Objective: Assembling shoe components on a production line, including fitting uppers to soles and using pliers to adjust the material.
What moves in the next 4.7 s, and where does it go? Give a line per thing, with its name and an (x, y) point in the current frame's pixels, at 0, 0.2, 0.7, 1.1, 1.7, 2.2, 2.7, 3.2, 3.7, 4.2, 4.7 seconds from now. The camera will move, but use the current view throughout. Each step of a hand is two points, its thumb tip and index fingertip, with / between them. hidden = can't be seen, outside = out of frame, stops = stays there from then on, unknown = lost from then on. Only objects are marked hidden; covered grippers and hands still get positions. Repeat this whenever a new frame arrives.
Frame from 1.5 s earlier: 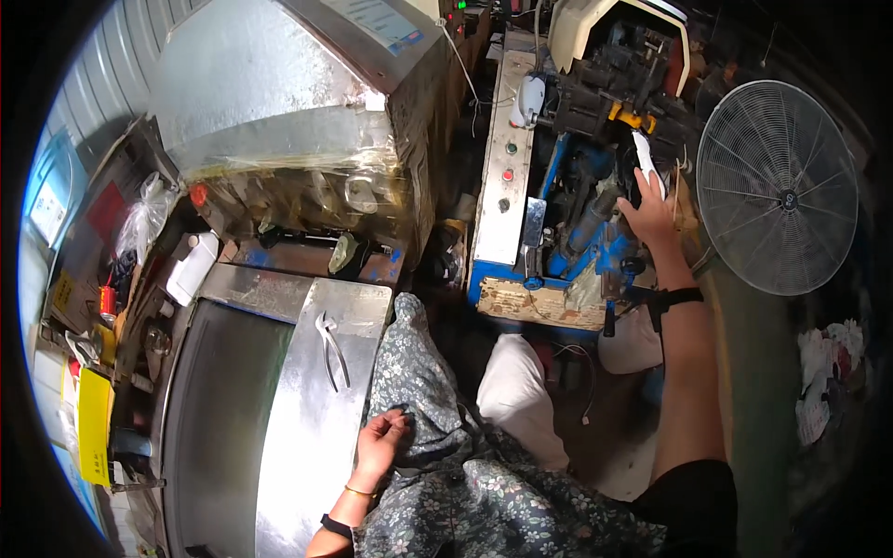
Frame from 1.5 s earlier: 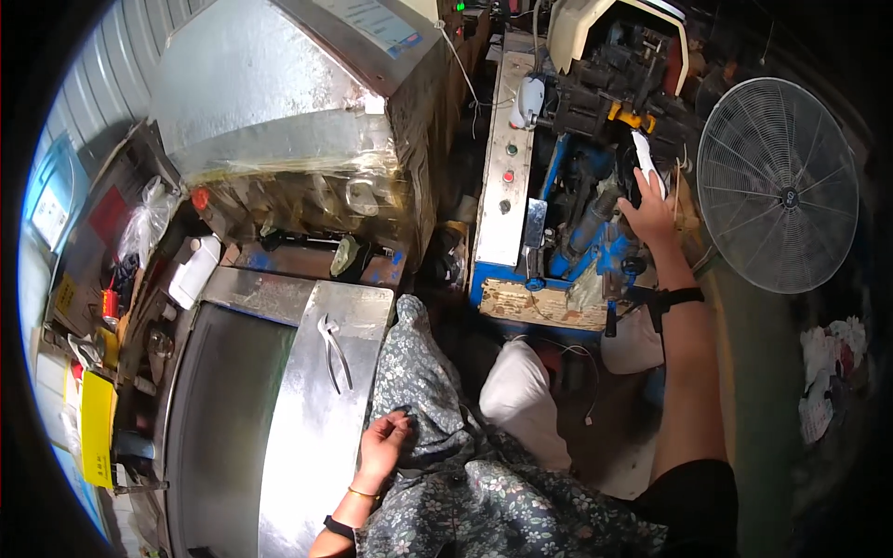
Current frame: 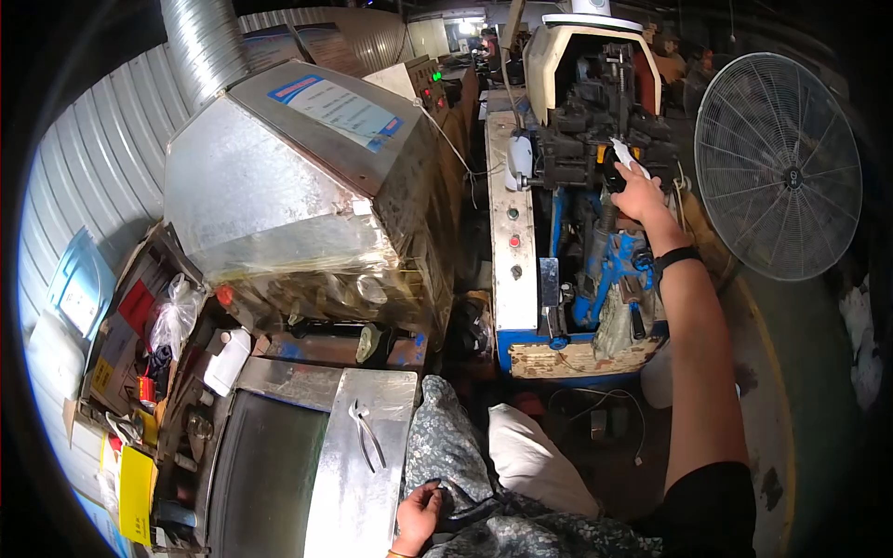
black shoe with white insole on a last: (619, 165) (619, 166) (620, 157) (622, 156) (626, 167) (638, 188) (389, 470) (319, 363) (325, 349) stops
left hand: (438, 496)/(436, 488) (437, 495)/(435, 487) (444, 496)/(439, 488) (449, 496)/(444, 485) (448, 504)/(443, 490) (454, 499)/(451, 487) (340, 452)/(390, 459) (329, 366)/(318, 357) (322, 491)/(305, 477) outside (354, 524)/(333, 515)
right hand: (619, 199)/(619, 164) (618, 199)/(619, 164) (611, 175)/(622, 142) (619, 169)/(623, 142) (618, 181)/(630, 156) (633, 223)/(655, 183) (456, 447)/(429, 459) (523, 454)/(518, 438) (544, 443)/(540, 437) (456, 451)/(448, 444) outside

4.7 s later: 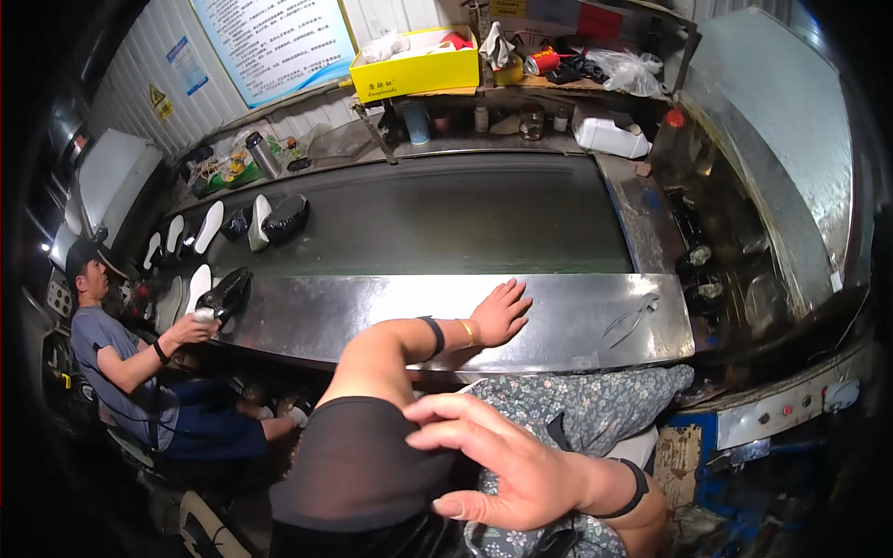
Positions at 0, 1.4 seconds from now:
left hand: (523, 318)/(525, 293) (505, 331)/(514, 312)
right hand: (441, 507)/(413, 434) (487, 508)/(425, 491)

